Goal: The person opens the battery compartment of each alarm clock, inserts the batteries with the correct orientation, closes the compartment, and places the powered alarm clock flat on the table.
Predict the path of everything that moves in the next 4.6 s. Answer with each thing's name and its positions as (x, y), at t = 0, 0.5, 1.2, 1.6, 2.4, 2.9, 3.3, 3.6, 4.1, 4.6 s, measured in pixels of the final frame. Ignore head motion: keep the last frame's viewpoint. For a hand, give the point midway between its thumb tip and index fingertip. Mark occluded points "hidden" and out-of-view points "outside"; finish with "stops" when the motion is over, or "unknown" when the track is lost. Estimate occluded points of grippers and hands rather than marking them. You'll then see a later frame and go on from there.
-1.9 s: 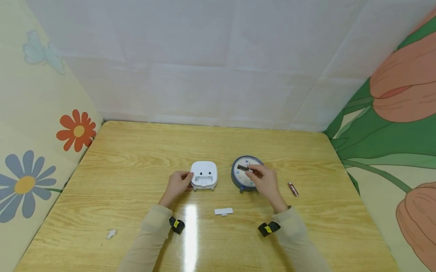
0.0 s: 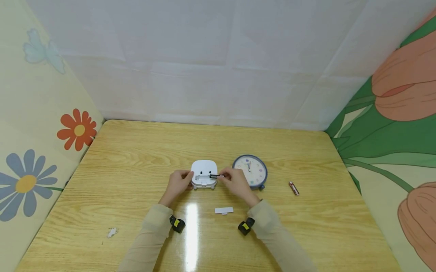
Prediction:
black battery: (215, 176) (212, 178) (209, 177) (210, 177) (206, 178) stops

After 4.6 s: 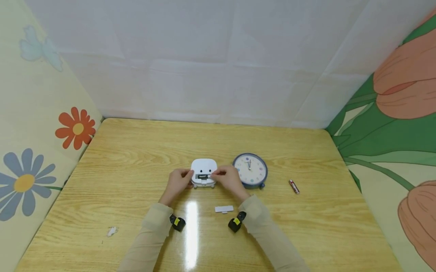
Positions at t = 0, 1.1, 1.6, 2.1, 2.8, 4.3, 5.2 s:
right hand: (212, 177) (212, 178) (211, 178) (212, 176) (215, 182) (224, 215) (224, 214)

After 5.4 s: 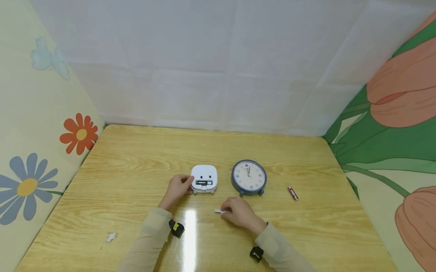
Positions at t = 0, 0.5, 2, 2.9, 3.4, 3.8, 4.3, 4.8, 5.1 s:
white battery cover: (222, 212) (219, 207) (206, 186) (201, 181) stops
right hand: (223, 216) (223, 211) (211, 188) (205, 185) (204, 185) (204, 185) (205, 185) (211, 176) (210, 177)

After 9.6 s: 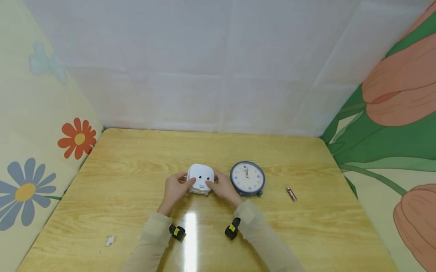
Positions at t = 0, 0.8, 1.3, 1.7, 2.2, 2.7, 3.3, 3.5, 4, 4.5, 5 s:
left hand: (192, 178) (195, 174) (193, 169) (194, 169) (195, 171) (196, 173) unknown

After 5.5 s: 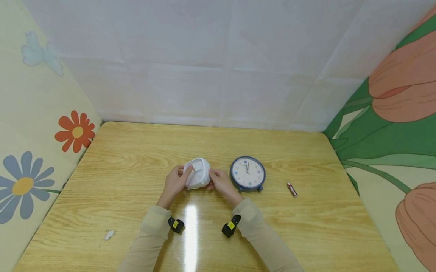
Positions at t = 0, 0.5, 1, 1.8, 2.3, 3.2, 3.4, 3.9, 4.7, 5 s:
left hand: (189, 169) (184, 172) (185, 171) (185, 171) (184, 172) (185, 183) (187, 185) (194, 188) (218, 187) (225, 183)
right hand: (208, 173) (210, 177) (211, 177) (211, 178) (213, 174) (225, 185) (231, 187) (244, 189) (264, 188) (268, 188)

